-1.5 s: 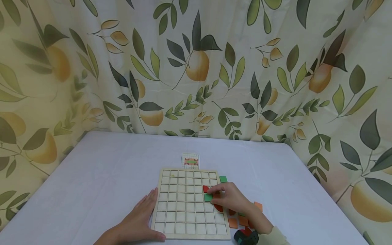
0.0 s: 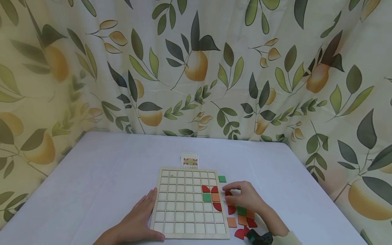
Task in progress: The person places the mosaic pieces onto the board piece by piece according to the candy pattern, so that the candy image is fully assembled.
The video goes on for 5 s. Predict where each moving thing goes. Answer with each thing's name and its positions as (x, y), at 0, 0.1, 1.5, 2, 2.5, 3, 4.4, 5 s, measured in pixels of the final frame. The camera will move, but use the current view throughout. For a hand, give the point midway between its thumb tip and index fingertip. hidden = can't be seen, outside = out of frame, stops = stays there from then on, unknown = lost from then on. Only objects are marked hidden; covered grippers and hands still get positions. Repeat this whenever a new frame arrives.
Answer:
red quarter-circle tile: (228, 193) (228, 193) (233, 193) (232, 195) (232, 194) (222, 198) (209, 208) (208, 208)
right hand: (228, 192) (231, 192) (236, 191) (238, 194) (238, 192) (227, 197) (214, 207) (213, 208)

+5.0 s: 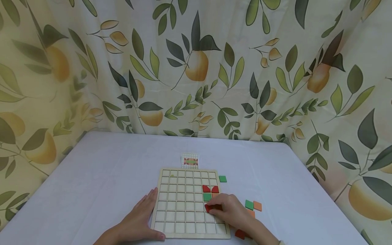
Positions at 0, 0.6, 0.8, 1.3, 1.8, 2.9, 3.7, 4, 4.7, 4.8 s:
right hand: (214, 208) (213, 206) (213, 206) (213, 205) (228, 200) (254, 199) (264, 204) (263, 205) (261, 203) (258, 202)

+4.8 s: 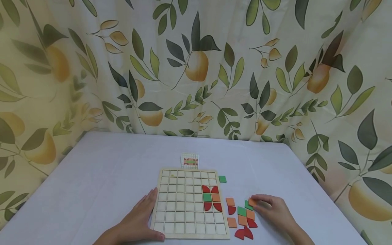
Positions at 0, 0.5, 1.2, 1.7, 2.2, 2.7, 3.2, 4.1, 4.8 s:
orange square tile: (252, 201) (242, 200) (223, 192) (216, 191) (210, 188) (203, 186) (199, 186) stops
right hand: (258, 202) (247, 200) (229, 191) (221, 189) (216, 187) (209, 185) (205, 185) (203, 188) (203, 188)

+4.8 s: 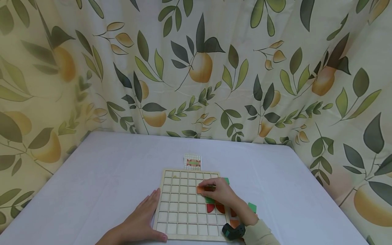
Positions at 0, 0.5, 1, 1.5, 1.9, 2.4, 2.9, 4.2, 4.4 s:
green square tile: (227, 180) (227, 180) (227, 180) (227, 180) (225, 181) (225, 181) (225, 181) (217, 186) (214, 189)
right hand: (205, 189) (211, 186) (221, 182) (229, 181) (232, 179) (231, 180) (232, 180) (223, 185) (219, 189)

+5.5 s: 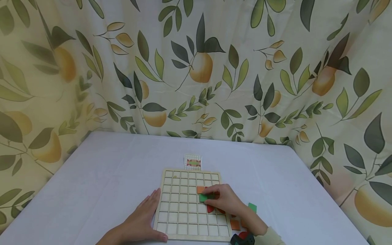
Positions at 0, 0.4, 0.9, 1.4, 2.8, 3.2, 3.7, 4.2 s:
right hand: (209, 197) (208, 198) (208, 198) (207, 198) (232, 199) (235, 199) stops

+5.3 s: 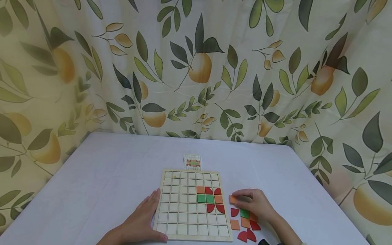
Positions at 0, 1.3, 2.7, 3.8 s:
orange square tile: (233, 199) (217, 200) (204, 206) (202, 207)
right hand: (238, 199) (223, 200) (209, 206) (208, 208)

